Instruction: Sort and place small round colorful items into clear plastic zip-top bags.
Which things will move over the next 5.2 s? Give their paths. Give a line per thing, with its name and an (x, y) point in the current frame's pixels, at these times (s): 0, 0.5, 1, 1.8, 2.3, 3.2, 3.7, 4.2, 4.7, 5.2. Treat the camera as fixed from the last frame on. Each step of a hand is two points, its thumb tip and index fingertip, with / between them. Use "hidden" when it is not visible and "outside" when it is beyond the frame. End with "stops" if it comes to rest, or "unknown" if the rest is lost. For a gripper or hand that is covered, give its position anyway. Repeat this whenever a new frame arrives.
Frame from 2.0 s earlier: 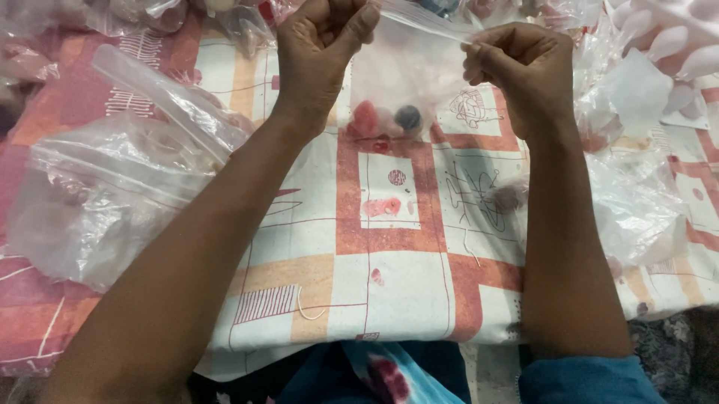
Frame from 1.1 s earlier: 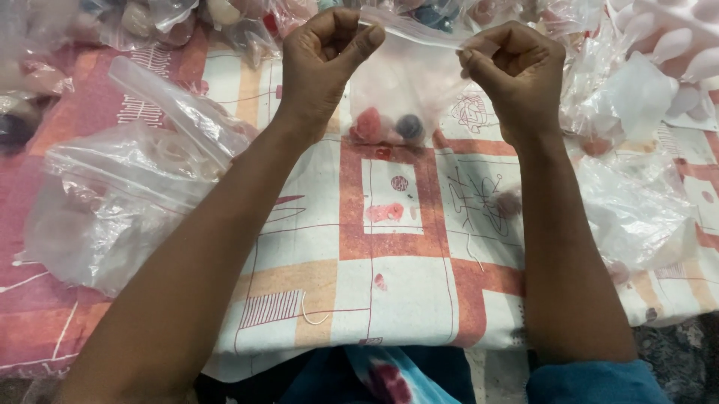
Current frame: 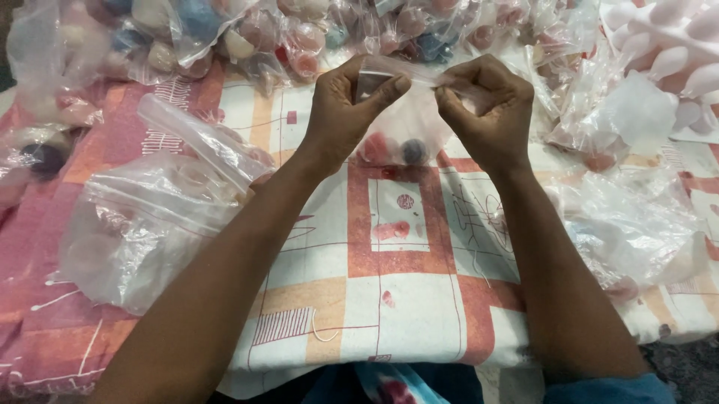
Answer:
zip bag with red and dark blue balls: (402, 121) (399, 135) (394, 137) (395, 135) (394, 133) (393, 122) (397, 128) (399, 123) (417, 111) (420, 143)
zip bag with pink balls: (216, 148) (216, 148) (216, 148) (216, 148) (216, 148) (216, 148) (216, 148) (216, 148) (216, 148) (257, 169)
left hand: (404, 85)/(401, 80) (409, 95)/(407, 83) (406, 93)/(403, 89) (398, 84)/(391, 88) (404, 92)/(399, 89) (385, 74)/(387, 77) (379, 70)/(384, 76) (377, 72)/(378, 69) (382, 80)/(373, 28) (241, 156)/(246, 153)
right hand: (443, 91)/(448, 92) (430, 96)/(435, 92) (421, 100)/(430, 95) (427, 101)/(430, 94) (429, 97)/(437, 98) (440, 83)/(438, 83) (449, 73)/(445, 81) (415, 146)/(405, 127) (428, 91)/(425, 84) (434, 108)/(451, 97)

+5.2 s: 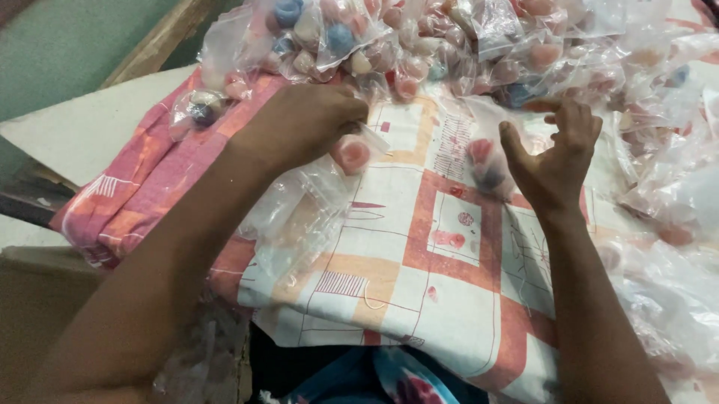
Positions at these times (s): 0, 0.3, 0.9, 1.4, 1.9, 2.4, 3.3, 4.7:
zip bag with red and dark blue balls: (489, 151) (452, 126) stops
zip bag with pink balls: (351, 148) (443, 198) (442, 195) (445, 196) (441, 197) (442, 202) (472, 216) (472, 216)
zip bag with beige and pink balls: (298, 208) (298, 208) (298, 208) (298, 208) (298, 208) (303, 183) (430, 201) (418, 190)
left hand: (346, 127)/(350, 126) (450, 157)/(456, 148) (431, 149)/(435, 142) (442, 164)/(449, 148) (443, 175)/(436, 161) (296, 171)/(334, 147) (458, 164)/(467, 153) (420, 162)/(414, 146)
right hand: (509, 129)/(527, 122) (501, 124)/(499, 118) (473, 156)/(468, 156) (473, 167)/(474, 159) (472, 180)/(470, 173) (462, 189)/(458, 180) (484, 152)/(470, 143) (468, 163)/(468, 153)

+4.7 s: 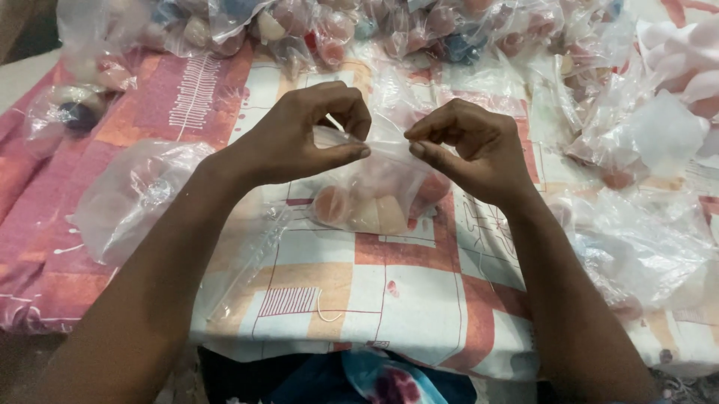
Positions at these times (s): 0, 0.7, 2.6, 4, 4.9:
zip bag with pink balls: (433, 189) (433, 189) outside hidden hidden
zip bag with beige and pink balls: (368, 189) (375, 207) (164, 266) hidden hidden
left hand: (365, 155)/(355, 135) (389, 189)/(393, 172) (48, 347)/(24, 312) (68, 338)/(35, 293) (226, 275)/(256, 209)
right hand: (421, 147)/(418, 134) (429, 184)/(425, 163) unknown

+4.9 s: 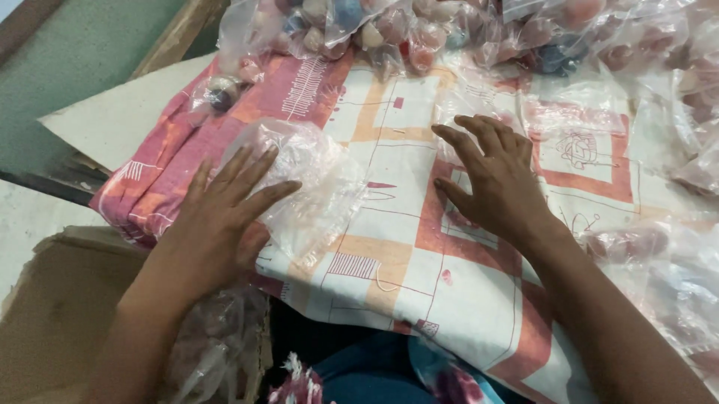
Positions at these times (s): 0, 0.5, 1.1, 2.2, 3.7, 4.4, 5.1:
zip bag with red, white and pink balls: (294, 182) (336, 108) (424, 101) (447, 116) (440, 131) (442, 131) (434, 146)
zip bag with pink and light blue balls: hidden (328, 170) (405, 161) (424, 51) stops
left hand: (263, 232)/(294, 183) (289, 68)/(296, 73) (408, 80)/(412, 56) (441, 74)/(437, 38) (434, 82)/(426, 75) (423, 99)/(422, 101) (432, 117)/(442, 97)
right hand: (441, 186)/(439, 128) (496, 138)/(491, 148) (471, 108)/(496, 84) (511, 92)/(499, 79) (516, 87)/(514, 72) (529, 88)/(513, 89) (472, 120)/(470, 110)

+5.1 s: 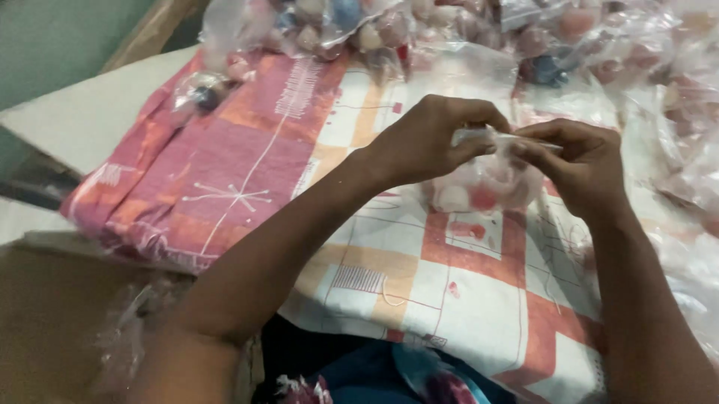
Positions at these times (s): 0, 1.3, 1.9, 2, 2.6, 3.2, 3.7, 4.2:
zip bag with red, white and pink balls: (489, 177) (267, 180) stops
zip bag with pink and light blue balls: (463, 79) (468, 156) (486, 154) (485, 154) (495, 149) (494, 149) (491, 157) (494, 155)
left hand: (490, 148)/(500, 127) (463, 118)/(462, 117) (465, 110)/(465, 96) (462, 105)/(462, 97) (460, 89)/(462, 90) (461, 87)/(469, 94) (457, 84)/(470, 90) (465, 95)/(469, 96)
right hand: (524, 149)/(519, 138) (524, 141)/(524, 129) (536, 139)/(548, 98) (540, 132)/(556, 92) (565, 117)/(561, 103) (564, 113)/(560, 102) (575, 113)/(569, 102) (587, 108)/(569, 97)

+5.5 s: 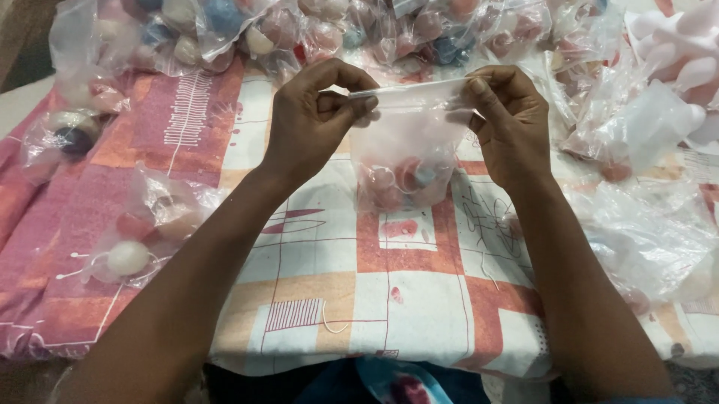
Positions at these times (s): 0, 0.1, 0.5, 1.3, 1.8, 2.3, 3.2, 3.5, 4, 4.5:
zip bag with pink and light blue balls: (407, 150) (407, 151) (402, 153) (406, 156) (400, 154) (406, 154) (406, 161) (403, 160) (400, 163) (398, 166)
left hand: (373, 99)/(370, 89) (370, 98)/(367, 89) (362, 99)/(361, 87) (345, 109)/(366, 110) (374, 114)/(368, 83) (368, 109)/(368, 102) (366, 119)/(364, 120) (381, 129)/(365, 108) (380, 136)/(381, 123) (380, 138)/(384, 124)
right hand: (477, 86)/(476, 81) (475, 86)/(471, 80) (454, 106)/(452, 93) (477, 104)/(460, 99) (453, 113)/(450, 98) (449, 116)/(450, 92) (466, 116)/(455, 108) (450, 121)/(450, 107) (444, 127)/(445, 101) (429, 135)/(422, 120)

